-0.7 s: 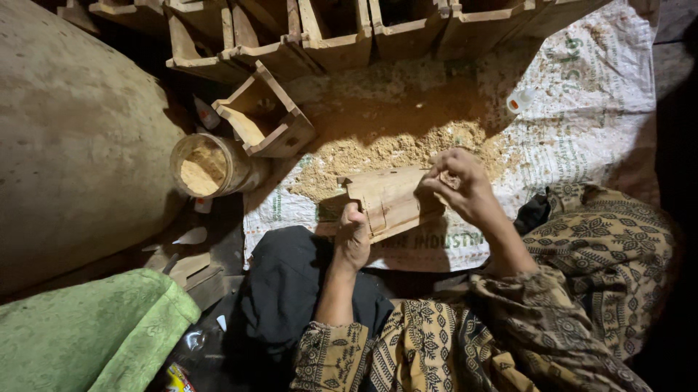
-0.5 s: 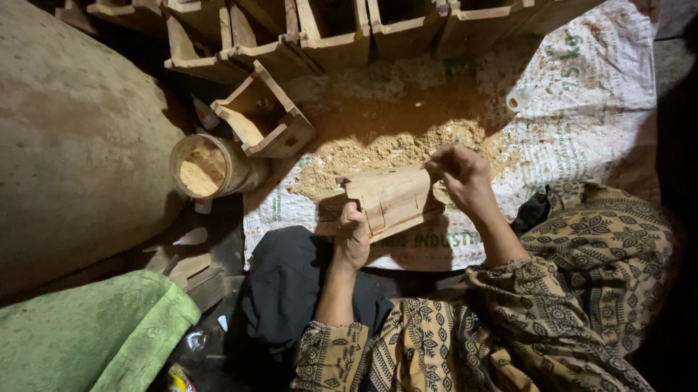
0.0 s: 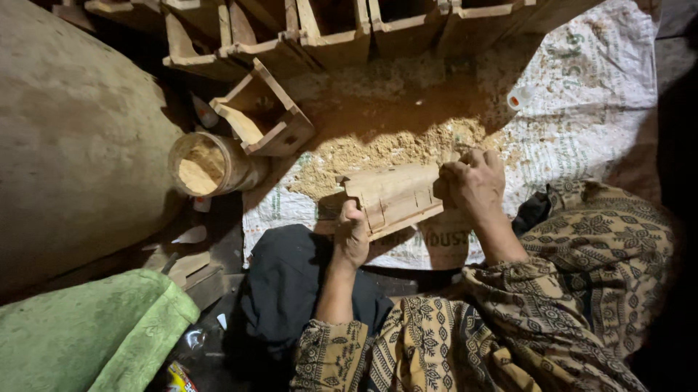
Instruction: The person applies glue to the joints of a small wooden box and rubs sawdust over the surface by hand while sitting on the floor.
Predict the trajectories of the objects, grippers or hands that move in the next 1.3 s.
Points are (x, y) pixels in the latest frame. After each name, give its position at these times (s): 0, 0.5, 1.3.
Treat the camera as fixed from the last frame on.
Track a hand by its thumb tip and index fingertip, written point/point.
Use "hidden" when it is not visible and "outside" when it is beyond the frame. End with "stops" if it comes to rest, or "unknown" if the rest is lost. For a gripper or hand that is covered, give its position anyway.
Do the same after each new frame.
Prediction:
right hand: (451, 172)/(451, 169) (419, 170)/(422, 169) (356, 191)/(357, 171)

